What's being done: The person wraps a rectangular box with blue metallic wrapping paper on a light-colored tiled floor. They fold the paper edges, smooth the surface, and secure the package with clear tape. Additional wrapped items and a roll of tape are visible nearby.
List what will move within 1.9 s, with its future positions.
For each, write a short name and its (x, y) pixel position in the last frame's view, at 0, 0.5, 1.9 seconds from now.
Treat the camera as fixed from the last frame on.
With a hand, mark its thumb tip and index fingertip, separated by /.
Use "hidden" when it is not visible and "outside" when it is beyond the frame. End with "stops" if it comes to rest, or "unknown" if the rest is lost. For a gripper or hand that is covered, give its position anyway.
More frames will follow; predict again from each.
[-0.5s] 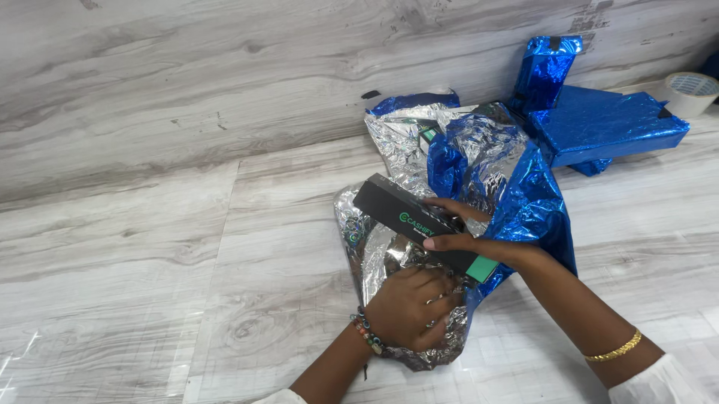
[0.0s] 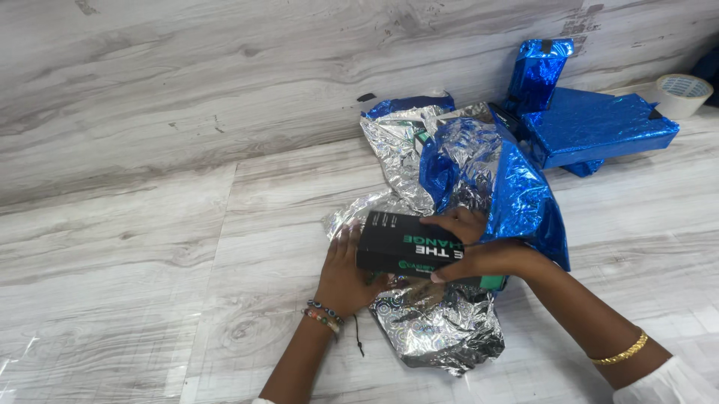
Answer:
black and green Cashify box: (427, 249) (421, 262) (430, 266)
blue and silver wrapping paper sheet: (461, 286) (453, 304) (398, 308)
left hand: (387, 274)/(362, 232) (405, 339)/(363, 331) (376, 221)/(374, 199)
right hand: (438, 284)/(422, 218) (452, 290)/(405, 231) (458, 292)/(412, 236)

